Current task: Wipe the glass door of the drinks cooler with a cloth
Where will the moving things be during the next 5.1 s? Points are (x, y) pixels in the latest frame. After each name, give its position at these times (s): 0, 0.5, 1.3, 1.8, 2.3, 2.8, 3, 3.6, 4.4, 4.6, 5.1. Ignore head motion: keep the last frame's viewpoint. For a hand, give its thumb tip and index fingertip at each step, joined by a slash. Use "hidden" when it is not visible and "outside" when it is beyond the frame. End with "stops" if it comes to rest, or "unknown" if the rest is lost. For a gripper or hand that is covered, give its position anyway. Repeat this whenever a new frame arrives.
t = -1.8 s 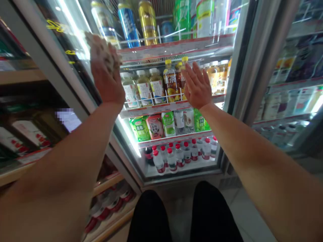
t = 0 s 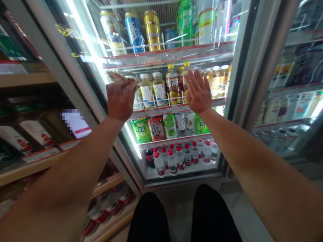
patterned beige cloth: (123, 81) (121, 91) (129, 83) (142, 73) (141, 56) (148, 52) (165, 75) (153, 50) (167, 63) (161, 52) (174, 63)
left hand: (135, 87)/(133, 79) (131, 96)/(131, 89) (133, 95)/(135, 83) (142, 85)/(146, 74) (147, 76)/(150, 62) (154, 77)/(160, 63) (160, 90)/(169, 77) (154, 73)/(160, 56) (166, 83)/(175, 68) (163, 73)/(172, 58) (171, 78)/(181, 69)

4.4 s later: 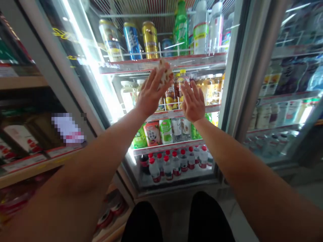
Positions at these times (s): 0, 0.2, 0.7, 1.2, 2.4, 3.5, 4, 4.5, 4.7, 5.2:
patterned beige cloth: (164, 71) (157, 61) (170, 71) (175, 81) (201, 100) (214, 93) (213, 100) (213, 107) (187, 125) (177, 133)
left hand: (162, 90)/(170, 76) (159, 81)/(168, 67) (167, 85)/(177, 77) (165, 92)/(176, 73) unknown
right hand: (185, 100)/(180, 86) (185, 100)/(180, 86) (185, 100)/(180, 86) (182, 98)/(179, 81) (195, 110)/(191, 98) (206, 103)/(210, 89) unknown

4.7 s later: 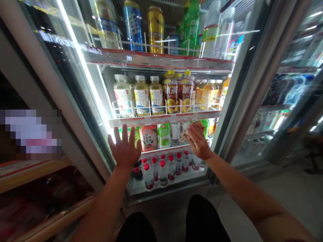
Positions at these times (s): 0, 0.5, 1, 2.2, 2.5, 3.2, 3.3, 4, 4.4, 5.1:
patterned beige cloth: (193, 132) (182, 141) (190, 132) (168, 148) (180, 131) (167, 137) (169, 131) (159, 167) (178, 164) (208, 155)
left hand: (140, 140)/(134, 128) (139, 140)/(133, 127) (139, 140)/(134, 127) (139, 140)/(134, 128) (139, 140)/(134, 127) (140, 157)/(136, 146) (139, 161)/(134, 151) (141, 169)/(136, 159) (147, 170)/(144, 161) (152, 165)/(145, 156)
right hand: (192, 136)/(192, 126) (179, 145)/(178, 135) (183, 138)/(185, 128) (167, 149)/(160, 141) (171, 141)/(168, 131) (161, 146)/(152, 140) (161, 142)/(155, 131) (160, 170)/(150, 170) (179, 168)/(170, 166) (206, 161)/(203, 153)

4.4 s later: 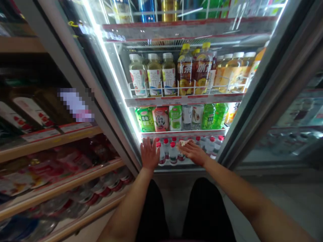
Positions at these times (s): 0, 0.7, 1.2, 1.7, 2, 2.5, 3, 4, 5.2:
patterned beige cloth: (185, 145) (219, 141) (231, 136) (207, 131) (185, 127) (160, 123) (146, 95) (205, 101) (212, 60)
left hand: (158, 146)/(155, 138) (161, 143)/(155, 134) (162, 143)/(156, 134) (158, 145)/(157, 136) (154, 144)/(153, 134) (146, 126)/(144, 116) (146, 127)/(144, 116) (142, 97)/(135, 78) (141, 97)/(134, 79)
right hand: (186, 148)/(177, 146) (216, 146)/(213, 139) (225, 137)/(234, 128) (201, 135)/(203, 126) (183, 131)/(179, 122) (159, 127)/(149, 118) (144, 105)/(130, 90) (197, 106)/(199, 92) (202, 73)/(198, 52)

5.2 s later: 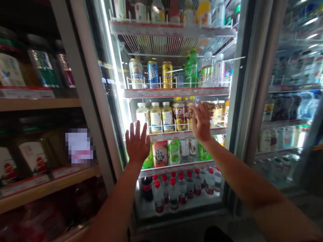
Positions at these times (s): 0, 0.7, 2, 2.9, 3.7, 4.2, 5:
patterned beige cloth: (200, 110) (158, 106) (193, 70) (228, 81) (198, 60) (173, 55) (157, 64)
left hand: (148, 136)/(146, 123) (148, 136)/(145, 124) (152, 100)/(144, 84) (151, 100)/(145, 84) (150, 101)/(145, 84) (150, 101)/(145, 85) (151, 99)/(142, 84)
right hand: (195, 118)/(191, 106) (153, 116)/(144, 109) (187, 83)/(179, 74) (221, 86)/(219, 76) (191, 66)/(190, 47) (165, 60)/(160, 50) (151, 73)/(140, 67)

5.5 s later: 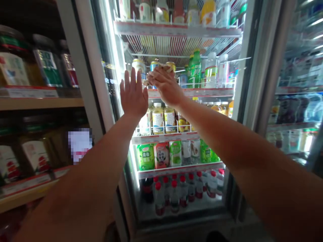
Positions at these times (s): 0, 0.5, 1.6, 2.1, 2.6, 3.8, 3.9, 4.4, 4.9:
patterned beige cloth: (160, 75) (160, 90) (176, 119) (191, 113) (220, 110) (213, 129) (202, 136) (165, 148) (164, 157)
left hand: (148, 86)/(142, 71) (147, 114)/(140, 98) (147, 118)/(139, 103) (145, 118)/(138, 103) (145, 118)/(138, 104) (149, 145)/(145, 132) (149, 145)/(145, 132) (147, 146)/(145, 133) (144, 150)/(141, 137)
right hand: (153, 84)/(143, 76) (156, 101)/(142, 97) (174, 125)/(163, 122) (188, 120)/(178, 116) (213, 118)/(207, 110) (208, 139)/(201, 132) (200, 143)/(192, 136) (163, 152)/(153, 148) (160, 170)/(155, 169)

